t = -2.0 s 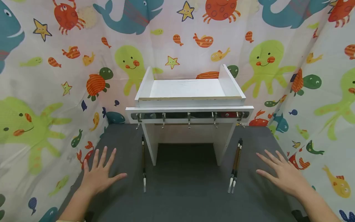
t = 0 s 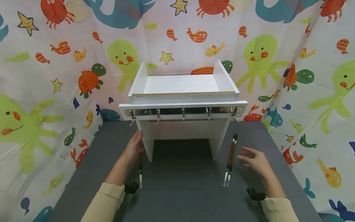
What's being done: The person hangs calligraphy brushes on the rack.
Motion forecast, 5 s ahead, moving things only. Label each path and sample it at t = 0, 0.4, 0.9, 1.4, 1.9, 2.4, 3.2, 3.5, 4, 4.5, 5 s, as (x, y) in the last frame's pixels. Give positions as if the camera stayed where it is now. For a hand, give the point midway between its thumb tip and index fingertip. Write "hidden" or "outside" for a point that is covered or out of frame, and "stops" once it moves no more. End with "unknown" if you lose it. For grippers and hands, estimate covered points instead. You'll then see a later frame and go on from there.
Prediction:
brown calligraphy brush: (232, 159) (232, 159) (233, 158) (234, 159) (236, 160) (242, 156) (244, 147) (247, 144) (249, 142) (249, 143) (239, 149)
right hand: (239, 151) (236, 152) (234, 152) (235, 152) (241, 151) (243, 150) (246, 140) (247, 136) (248, 134) (246, 138) (236, 144)

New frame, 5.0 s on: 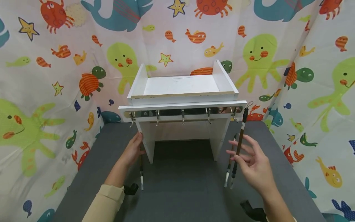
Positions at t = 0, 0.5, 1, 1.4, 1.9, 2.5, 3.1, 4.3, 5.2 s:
brown calligraphy brush: (239, 149) (229, 153) (217, 161) (215, 164) (215, 162) (214, 155) (211, 149) (205, 142) (205, 142)
right hand: (236, 144) (224, 151) (213, 159) (212, 161) (211, 159) (209, 153) (208, 150) (233, 143) (235, 149)

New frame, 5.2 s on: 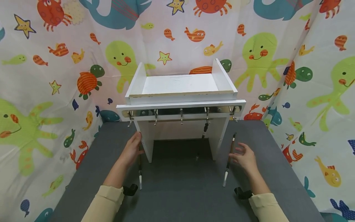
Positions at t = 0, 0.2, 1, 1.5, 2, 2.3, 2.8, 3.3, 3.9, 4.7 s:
brown calligraphy brush: (230, 158) (230, 158) (230, 158) (233, 158) (234, 154) (236, 151) (237, 148) (239, 144) (243, 142) (230, 145)
right hand: (235, 148) (234, 149) (233, 151) (236, 152) (235, 147) (237, 144) (238, 140) (240, 136) (242, 137) (228, 144)

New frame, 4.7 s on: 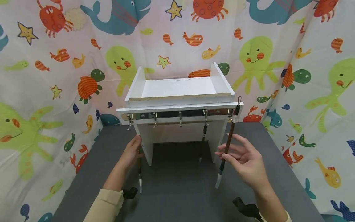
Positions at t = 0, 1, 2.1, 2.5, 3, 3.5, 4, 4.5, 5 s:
brown calligraphy brush: (227, 147) (199, 159) (191, 166) (188, 163) (183, 153) (180, 147) stops
right hand: (226, 145) (199, 157) (190, 162) (188, 159) (184, 153) (188, 154) (215, 143) (231, 131) (223, 132)

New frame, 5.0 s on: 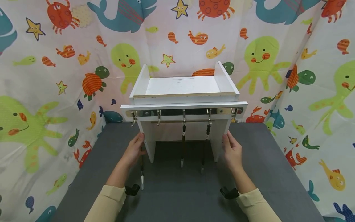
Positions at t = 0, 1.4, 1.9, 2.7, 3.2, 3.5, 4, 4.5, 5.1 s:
brown calligraphy brush: (142, 162) (142, 162) (143, 160) (140, 160) (137, 161) (135, 160) (130, 156) (128, 154) (126, 150)
left hand: (145, 131) (141, 148) (145, 153) (142, 155) (139, 156) (138, 156) (134, 151) (132, 148) (132, 147)

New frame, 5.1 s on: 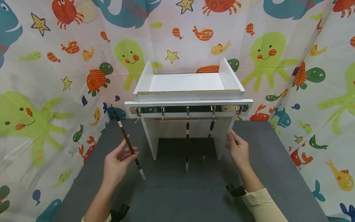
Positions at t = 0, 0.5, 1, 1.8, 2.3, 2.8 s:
brown calligraphy brush: (130, 146) (142, 148) (152, 152) (153, 154) (154, 152) (159, 150)
left hand: (136, 144) (146, 148) (155, 153) (156, 154) (157, 153) (163, 150)

